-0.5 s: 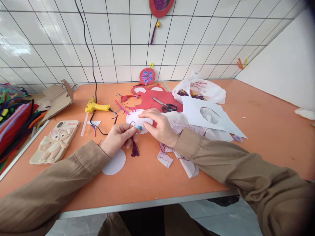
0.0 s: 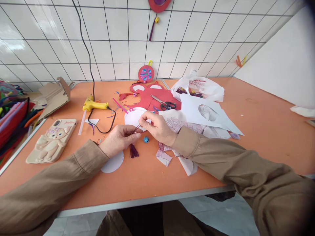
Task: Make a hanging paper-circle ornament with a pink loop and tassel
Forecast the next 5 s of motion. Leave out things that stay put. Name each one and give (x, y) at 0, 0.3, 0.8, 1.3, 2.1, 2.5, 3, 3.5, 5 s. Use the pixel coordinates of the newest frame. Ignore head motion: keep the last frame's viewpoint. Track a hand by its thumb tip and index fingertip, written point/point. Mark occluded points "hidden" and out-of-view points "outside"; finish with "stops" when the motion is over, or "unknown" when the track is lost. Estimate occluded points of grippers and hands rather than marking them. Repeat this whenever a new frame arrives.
small blue bell: (146, 139) (144, 137) (141, 134) (138, 131) (132, 122) (133, 129) (132, 128) (131, 128) (130, 126)
dark purple tassel: (133, 150) (139, 147) (148, 141) (144, 132) (149, 142) stops
left hand: (144, 135)/(143, 137) (152, 144)/(154, 129) (143, 141)/(143, 143) (141, 133)/(141, 128) (138, 126)/(131, 121) (138, 131)/(137, 123) (141, 127)/(139, 129) (142, 128)/(137, 129) (140, 127)/(134, 125)
right hand: (139, 120)/(143, 126) (145, 113)/(148, 122) (146, 111)/(146, 121) (152, 103)/(150, 114) (134, 125)/(137, 128) (133, 130)/(143, 123) (134, 127)/(146, 124) (136, 124)/(145, 124) (138, 126)/(143, 130)

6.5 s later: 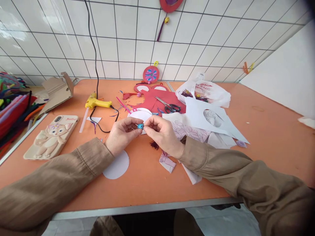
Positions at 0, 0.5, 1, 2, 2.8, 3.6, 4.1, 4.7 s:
small blue bell: (140, 126) (140, 126) (140, 127) (141, 126) (140, 126) (139, 134) (137, 133) (138, 131)
left hand: (146, 131)/(143, 123) (147, 131)/(141, 125) (147, 132)/(140, 126) (147, 129)/(141, 126) (143, 127)/(139, 125) (146, 127)/(140, 131) (142, 124)/(139, 130) (141, 124)/(140, 128)

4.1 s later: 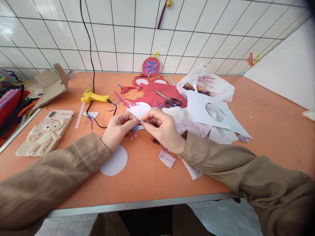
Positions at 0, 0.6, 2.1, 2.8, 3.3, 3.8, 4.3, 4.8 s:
left hand: (141, 119)/(137, 125) (139, 119)/(139, 123) (141, 120)/(140, 122) (145, 124)/(142, 122) (147, 121)/(138, 126) (148, 120)/(139, 128) (140, 121)/(137, 119) (142, 122)/(139, 120)
right hand: (142, 123)/(143, 122) (143, 123)/(146, 126) stops

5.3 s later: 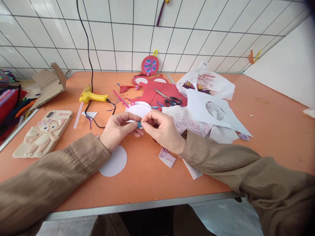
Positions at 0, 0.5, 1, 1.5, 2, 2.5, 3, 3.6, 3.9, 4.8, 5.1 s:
small blue bell: (139, 125) (139, 127) (139, 126) (138, 126) (138, 126) (140, 125) (141, 129) (140, 137) (139, 137) (138, 137) (135, 132)
dark purple tassel: hidden hidden hidden hidden hidden (153, 137) (154, 137) (153, 142) (152, 145) (152, 147) (147, 142)
left hand: (144, 124)/(140, 121) (145, 122)/(139, 124) (142, 121)/(140, 120) (143, 122)/(141, 117) (141, 122)/(141, 116) (144, 127)/(141, 123) (144, 128)/(144, 123) (147, 132)/(143, 133) (144, 132)/(141, 136) (149, 132)/(142, 132) (144, 124)/(136, 127)
right hand: (142, 122)/(145, 126) (141, 124)/(143, 127) (143, 126)/(141, 125) (140, 125)/(141, 126) (141, 126)/(143, 130) (146, 119)/(149, 123) (147, 117)/(150, 121) (144, 121)/(140, 121) (144, 120)/(143, 124) (145, 118)/(146, 120) (149, 110)/(147, 107)

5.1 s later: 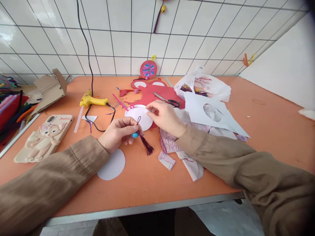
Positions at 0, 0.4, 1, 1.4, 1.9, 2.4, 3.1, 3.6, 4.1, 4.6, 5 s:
small blue bell: (135, 135) (136, 137) (139, 142) (136, 136) (135, 133) (135, 133) (133, 129) (137, 134) (137, 135) (139, 134) (141, 125)
dark purple tassel: (147, 145) (148, 147) (152, 152) (148, 147) (147, 144) (147, 143) (144, 139) (147, 144) (148, 145) (148, 145) (149, 138)
white paper circle with pink loop: (138, 118) (136, 120) (136, 120) (140, 102) (140, 100) (139, 103) (133, 100) (140, 105) (140, 104) (142, 103) (145, 96)
left hand: (143, 127)/(135, 130) (144, 130)/(138, 133) (148, 136)/(142, 138) (144, 130)/(138, 131) (144, 125)/(140, 130) (144, 125)/(141, 128) (140, 120)/(137, 126) (147, 127)/(140, 132) (147, 127)/(143, 133) (145, 125)/(141, 134) (139, 124)/(142, 122)
right hand: (148, 113)/(146, 111) (147, 115)/(145, 110) (147, 114)/(149, 116) (152, 101)/(159, 104) (155, 96)/(161, 100) (154, 99)/(159, 102) (141, 120)/(140, 115) (138, 120)/(146, 127) (138, 119)/(145, 128) (138, 120)/(146, 128) (137, 116)/(140, 116)

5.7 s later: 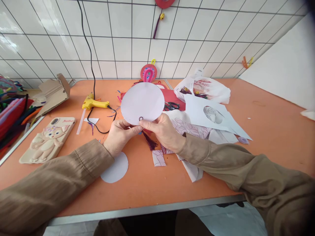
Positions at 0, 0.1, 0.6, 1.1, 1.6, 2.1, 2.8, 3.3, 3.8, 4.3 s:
left hand: (149, 130)/(145, 126) (149, 129)/(145, 126) (145, 125)/(142, 128) stops
right hand: (137, 122)/(135, 114) (137, 122)/(135, 113) (139, 120)/(134, 115) (136, 121)/(135, 116) (137, 118)/(136, 114) (136, 120)/(135, 113) (141, 116)/(136, 115) (142, 114)/(138, 113) (145, 111)/(146, 117) (140, 117)/(140, 118)

